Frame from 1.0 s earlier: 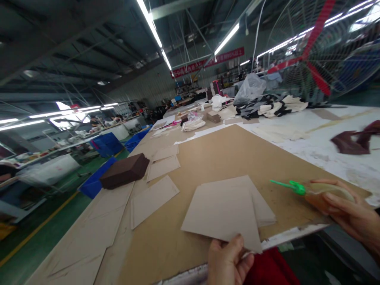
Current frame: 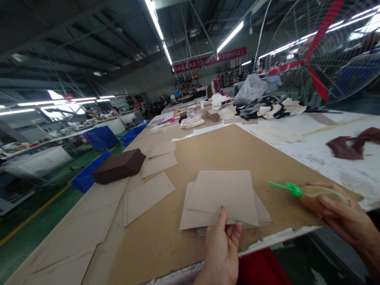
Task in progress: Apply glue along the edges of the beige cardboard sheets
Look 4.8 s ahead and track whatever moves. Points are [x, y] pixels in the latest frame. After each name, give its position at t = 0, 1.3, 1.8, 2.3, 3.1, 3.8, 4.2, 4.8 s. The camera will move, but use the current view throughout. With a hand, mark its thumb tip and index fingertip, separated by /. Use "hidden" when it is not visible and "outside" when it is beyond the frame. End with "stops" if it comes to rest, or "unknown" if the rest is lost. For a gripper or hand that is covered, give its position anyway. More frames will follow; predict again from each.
glue bottle with green nozzle: [321, 199] hidden [322, 200] [319, 196] [231, 201] [224, 209] [227, 218] [225, 207]
beige cardboard sheet: [224, 195] [217, 185] [225, 201] [231, 210] [227, 213] [217, 201] stops
left hand: [224, 209]/[221, 208] [206, 204]/[203, 198] [209, 221]/[202, 217] [211, 226]/[210, 221] [222, 222]/[224, 224] [223, 224]/[225, 223] stops

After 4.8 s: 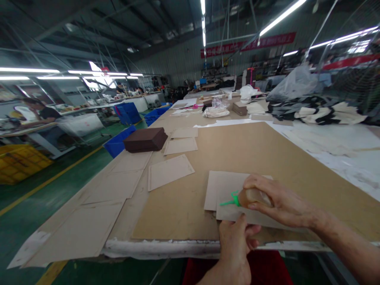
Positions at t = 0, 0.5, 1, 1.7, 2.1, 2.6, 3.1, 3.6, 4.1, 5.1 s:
glue bottle with green nozzle: [252, 198] [244, 178] [244, 184] [245, 169] [255, 168] [253, 166] [243, 169] [287, 170] [272, 169] [291, 172]
beige cardboard sheet: [240, 190] [253, 203] [253, 204] [256, 203] [255, 202] [255, 202] [256, 203] [253, 201] stops
right hand: [250, 204]/[245, 194] [242, 181]/[240, 175] [242, 188]/[240, 180] [241, 175]/[241, 168] [250, 174]/[250, 166] [250, 175]/[251, 167] [242, 176]/[243, 167] [282, 177]/[282, 169] [268, 177]/[267, 168] [284, 180]/[284, 170]

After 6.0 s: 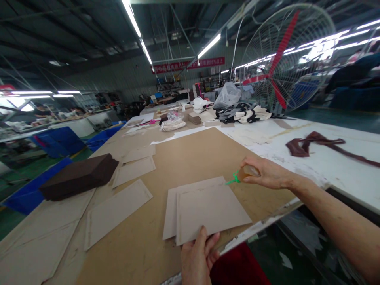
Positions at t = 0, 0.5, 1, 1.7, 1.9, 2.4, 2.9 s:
glue bottle with green nozzle: [247, 173] [252, 177] [266, 191] [277, 200] [292, 213] [295, 215] [279, 199]
right hand: [245, 180]/[242, 170] [250, 186]/[246, 176] [265, 200]/[257, 188] [280, 212]/[268, 194] [290, 220]/[276, 201] [293, 224]/[277, 204] [282, 208]/[271, 190]

